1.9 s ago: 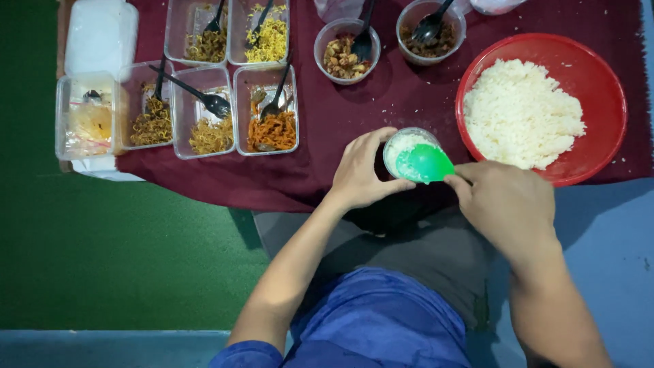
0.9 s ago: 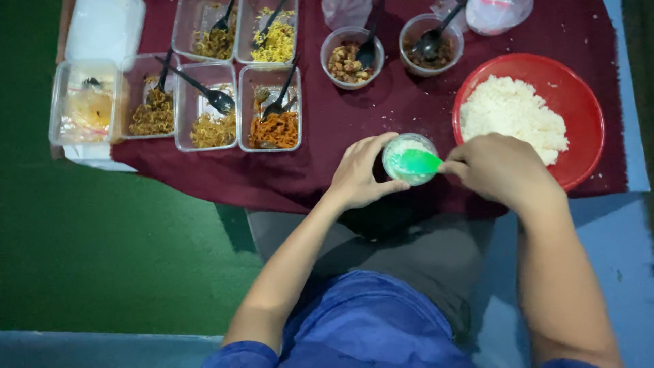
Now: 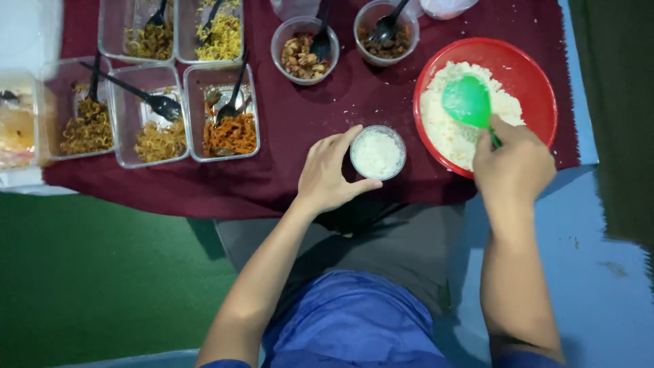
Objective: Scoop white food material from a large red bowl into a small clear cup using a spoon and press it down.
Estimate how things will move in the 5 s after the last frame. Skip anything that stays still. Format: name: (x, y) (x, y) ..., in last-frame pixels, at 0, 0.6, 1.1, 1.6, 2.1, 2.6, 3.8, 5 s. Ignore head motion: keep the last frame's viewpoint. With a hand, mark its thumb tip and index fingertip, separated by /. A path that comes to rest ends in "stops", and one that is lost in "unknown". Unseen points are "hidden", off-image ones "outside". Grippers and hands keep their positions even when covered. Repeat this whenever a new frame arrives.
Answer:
green plastic spoon: (474, 109) (451, 110) (459, 117) (391, 155) (435, 135) (409, 157) (375, 154) (371, 157)
small clear plastic cup of rice: (377, 153) (377, 153) (377, 153) (379, 153) (381, 154) (358, 153) (356, 152) (358, 157)
left hand: (380, 185)/(360, 128) (379, 188)/(362, 127) (383, 189)/(362, 126) (386, 185)/(364, 129) (395, 188)/(366, 125) (363, 191)/(360, 113) (364, 185)/(341, 115) (362, 191)/(342, 117)
right hand: (488, 134)/(493, 118) (456, 138)/(460, 126) (473, 139)/(474, 127) (420, 164)/(413, 162) (462, 158)/(460, 145) (429, 176)/(431, 166) (396, 162)/(399, 163) (394, 160)/(395, 161)

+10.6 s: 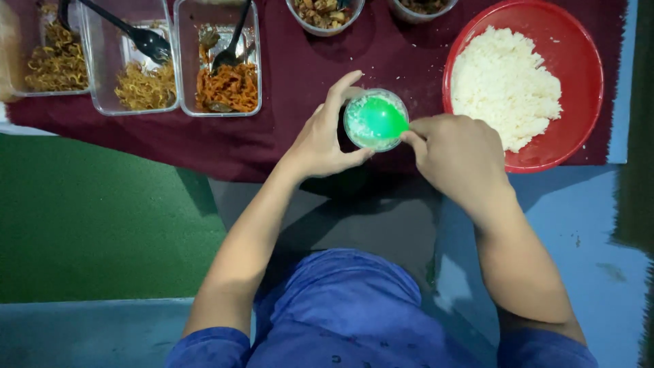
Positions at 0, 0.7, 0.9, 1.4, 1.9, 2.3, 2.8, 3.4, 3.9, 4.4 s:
green plastic spoon: (388, 121) (396, 126) (401, 141) (395, 124) (401, 137) (399, 140) (398, 121) (402, 117) (401, 123) (407, 123)
small clear plastic cup of rice: (375, 121) (380, 123) (383, 121) (383, 123) (387, 115) stops
left hand: (370, 156)/(357, 73) (371, 157)/(360, 75) (372, 153)/(361, 78) (378, 159)/(360, 77) (371, 141)/(359, 76) (381, 161)/(363, 82) (386, 154)/(368, 89) (383, 152)/(369, 87) (386, 148)/(369, 89) (388, 149)/(371, 85)
right hand: (413, 138)/(408, 135) (418, 143)/(418, 133) (422, 146)/(430, 157) (413, 144)/(415, 151) (425, 150)/(427, 162) (425, 151)/(423, 155) (416, 137)/(427, 149) (425, 134)/(424, 135) (421, 134)/(425, 142) (430, 138)/(430, 141)

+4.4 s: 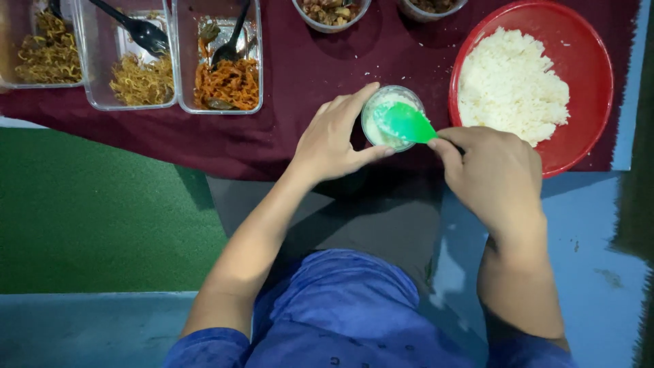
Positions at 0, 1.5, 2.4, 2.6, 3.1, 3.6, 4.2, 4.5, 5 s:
green plastic spoon: (414, 126) (411, 131) (410, 134) (408, 134) (411, 142) (407, 150) (412, 130) (404, 135) (403, 136)
small clear plastic cup of rice: (392, 119) (397, 116) (395, 130) (396, 131) (396, 130) (392, 132) stops
left hand: (393, 151)/(378, 84) (382, 150)/(377, 83) (386, 162)/(387, 97) (386, 162)/(387, 97) (384, 159)/(384, 94) (382, 172)/(381, 98) (380, 172)/(379, 93) (386, 177)/(381, 94) (390, 174)/(381, 98)
right hand: (437, 142)/(437, 145) (432, 148)/(425, 154) (431, 152)/(434, 157) (423, 153)/(439, 164) (436, 155)/(434, 161) (431, 168)/(422, 173) (429, 154)/(425, 161) (427, 155)/(420, 155) (425, 154)/(418, 151)

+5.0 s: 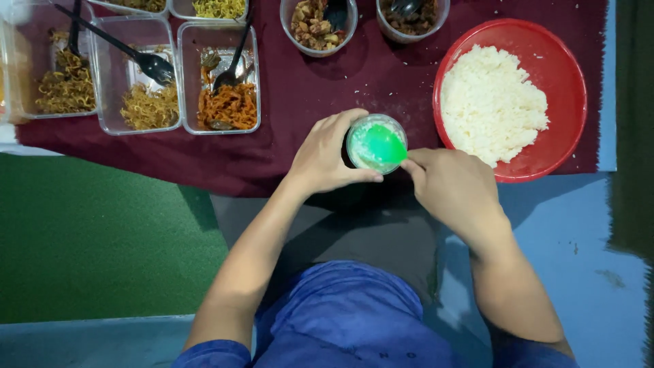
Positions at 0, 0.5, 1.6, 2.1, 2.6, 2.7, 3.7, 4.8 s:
green plastic spoon: (389, 147) (394, 152) (404, 135) (398, 133) (396, 137) (397, 137) (395, 145) (396, 147)
small clear plastic cup of rice: (376, 144) (378, 144) (376, 130) stops
left hand: (380, 184)/(368, 114) (378, 181)/(370, 112) (332, 116)/(338, 127) (335, 118)/(341, 127) (321, 114)/(330, 132) (319, 114)/(326, 134) (325, 115)/(333, 118) (329, 114)/(330, 137)
right hand: (410, 163)/(405, 160) (418, 160)/(412, 155) (431, 157)/(420, 149) (424, 156)/(414, 145) (424, 158)/(413, 152) (423, 159)/(413, 153) (421, 164)/(414, 158) (414, 165)/(412, 157)

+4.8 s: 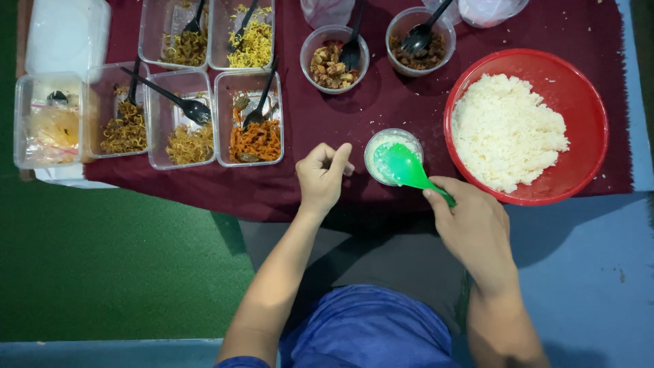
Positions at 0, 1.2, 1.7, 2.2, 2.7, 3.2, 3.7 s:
green plastic spoon: (412, 172) (408, 157) (404, 169) (396, 168) (395, 171) (396, 174) (400, 171)
small clear plastic cup of rice: (393, 157) (389, 153) (388, 161) (383, 168) (383, 169) (382, 167) (381, 162)
left hand: (347, 144)/(349, 164) (385, 184)/(365, 124) (391, 200)/(370, 127) (390, 204)/(373, 137) (387, 206)/(375, 139) (391, 201)/(373, 134) (389, 196)/(368, 130)
right hand: (431, 188)/(429, 180) (435, 167)/(432, 167) (424, 185)/(418, 184) (418, 183)/(414, 186) (418, 187)/(413, 186) (420, 188)/(415, 187) (424, 187)/(421, 189)

